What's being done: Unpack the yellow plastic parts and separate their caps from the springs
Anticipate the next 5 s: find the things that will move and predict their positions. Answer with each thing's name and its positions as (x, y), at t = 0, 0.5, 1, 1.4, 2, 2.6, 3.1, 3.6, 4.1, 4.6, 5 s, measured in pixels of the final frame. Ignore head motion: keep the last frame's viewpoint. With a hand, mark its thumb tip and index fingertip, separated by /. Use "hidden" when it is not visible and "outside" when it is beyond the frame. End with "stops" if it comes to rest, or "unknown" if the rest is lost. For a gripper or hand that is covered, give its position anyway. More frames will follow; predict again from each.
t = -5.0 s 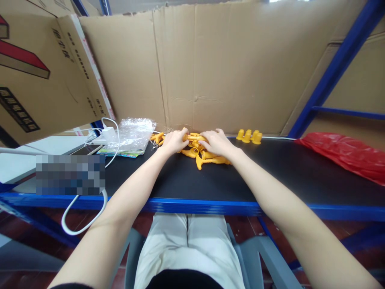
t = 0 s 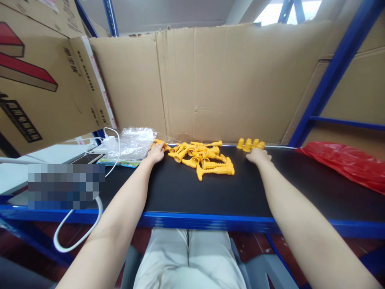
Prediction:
yellow handle with metal spring: (200, 172) (200, 172) (200, 172) (203, 172) (195, 149) (188, 143) (188, 144) (187, 143) (170, 137) (166, 136) (163, 141)
yellow plastic cap: (223, 170) (223, 170) (223, 170) (224, 168) (207, 151) (202, 147) (202, 146) (219, 137) (241, 142) (249, 153) (256, 152)
left hand: (163, 149)/(164, 143) (165, 144)/(165, 142) (182, 147)/(185, 147) (181, 147)/(183, 149) (198, 152)/(199, 144) (190, 148)/(192, 141) (188, 149)/(190, 142) (185, 146)/(184, 141) (171, 144)/(174, 141) (166, 145)/(172, 138) (165, 149)/(169, 142)
right hand: (246, 156)/(251, 151) (245, 156)/(248, 150) (222, 148)/(223, 153) (216, 176)/(214, 170) (204, 152)/(205, 152) (205, 148)/(204, 147) (204, 148)/(203, 145) (218, 139)/(217, 135) (238, 146)/(241, 143) (248, 151)/(252, 147) (253, 151)/(252, 154)

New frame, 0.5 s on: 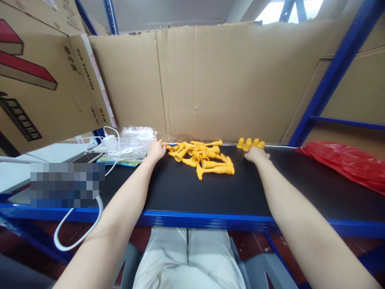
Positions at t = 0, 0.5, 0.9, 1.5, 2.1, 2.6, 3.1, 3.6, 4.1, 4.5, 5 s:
yellow handle with metal spring: (200, 172) (200, 172) (203, 171) (195, 148) (188, 142) (188, 144) (187, 142) (170, 137) (166, 135) (163, 141) (162, 143)
yellow plastic cap: (223, 169) (223, 169) (224, 168) (207, 150) (202, 146) (202, 146) (220, 137) (241, 142) (249, 153) (256, 152) (251, 151)
left hand: (165, 144)/(165, 142) (182, 146)/(185, 147) (181, 147)/(183, 148) (198, 151)/(199, 143) (190, 147)/(192, 141) (188, 148)/(190, 142) (185, 145)/(184, 140) (171, 144)/(174, 140) (165, 144)/(172, 137) (165, 149)/(169, 142) (168, 151)/(167, 145)
right hand: (245, 156)/(248, 149) (222, 148)/(223, 152) (215, 176)/(214, 170) (204, 151)/(204, 152) (205, 148)/(204, 147) (204, 147)/(203, 144) (218, 139)/(217, 135) (238, 145)/(241, 142) (248, 150)/(251, 147) (253, 150)/(251, 153) (247, 153)/(247, 153)

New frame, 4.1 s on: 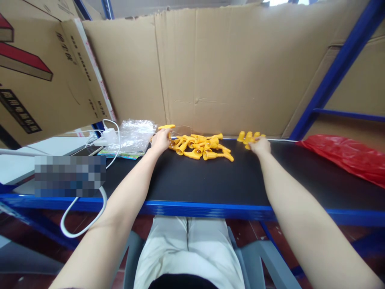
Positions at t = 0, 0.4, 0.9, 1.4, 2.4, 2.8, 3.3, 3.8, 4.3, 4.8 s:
yellow handle with metal spring: (167, 128) (163, 134) (162, 136) (162, 135) (158, 137) (158, 137) hidden hidden hidden hidden
yellow handle with metal spring: (229, 157) (229, 157) (229, 157) (229, 157) (226, 161) (197, 140) (191, 134) (186, 131) (189, 132) (191, 134)
yellow plastic cap: (209, 155) (209, 155) (209, 155) (209, 155) (211, 154) (212, 133) (211, 131) (207, 135) (210, 140) (208, 142)
left hand: (166, 138)/(172, 130) (165, 142)/(169, 135) (169, 144)/(167, 139) (168, 143)/(166, 138) (175, 138)/(178, 135) (200, 140)/(201, 132) (194, 140)/(194, 132) (188, 136)/(190, 130) (189, 138)/(191, 131) (190, 140)/(191, 135)
right hand: (248, 144)/(252, 140) (253, 144)/(252, 147) (248, 146)/(247, 146) (241, 145)/(244, 136) (216, 159)/(215, 156) (203, 142)/(203, 138) (204, 135)/(205, 132) (206, 131)/(209, 137) (204, 140)/(207, 142) (203, 145)/(203, 144)

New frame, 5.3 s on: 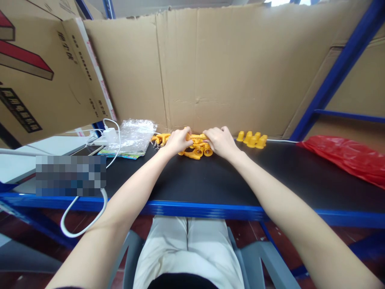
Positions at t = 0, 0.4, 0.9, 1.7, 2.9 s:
left hand: (189, 141)/(191, 135) (191, 134)/(196, 118) (191, 135)/(191, 118) (191, 139)/(190, 125) (193, 142)/(191, 139)

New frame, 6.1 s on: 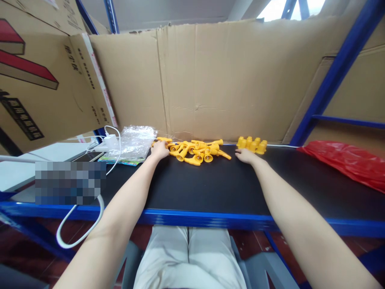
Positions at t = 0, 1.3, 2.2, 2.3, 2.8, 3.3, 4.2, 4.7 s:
yellow handle with metal spring: (226, 155) hidden (186, 134) (186, 134) (191, 138) (191, 139) (191, 140) (193, 143)
yellow plastic cap: (215, 151) (215, 148) (204, 134) (204, 137) (207, 147) stops
left hand: (167, 151)/(168, 145) (179, 143)/(184, 138) (188, 139)/(191, 136) (185, 139)/(190, 136) (191, 143)/(193, 144) (191, 144)/(195, 144) stops
right hand: (234, 152)/(235, 151) (217, 147)/(218, 147) (208, 132)/(211, 136) (209, 131)/(210, 137) (203, 148)/(201, 146) (204, 146)/(203, 144) (205, 147)/(204, 146) (207, 147)/(206, 143)

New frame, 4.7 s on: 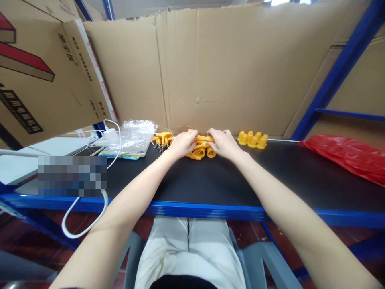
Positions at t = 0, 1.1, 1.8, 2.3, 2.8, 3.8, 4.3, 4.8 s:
yellow handle with metal spring: (194, 137) (174, 131) (161, 125) (159, 130) (162, 134) stops
yellow plastic cap: (207, 139) (248, 134) (265, 144) (263, 145) stops
yellow capped plastic part: hidden (206, 145) (206, 145) (206, 145) (206, 145) (204, 146) (197, 139) (198, 135)
left hand: (193, 141)/(196, 139) (173, 134)/(171, 134) (163, 137)/(167, 130) (162, 138)/(165, 133) (165, 143)/(164, 135) (169, 136)/(169, 130) (192, 143)/(193, 135) (192, 138)/(192, 131)
right hand: (208, 142)/(207, 138) (245, 136)/(248, 133) (261, 146)/(266, 143) (262, 144)/(268, 142) unknown

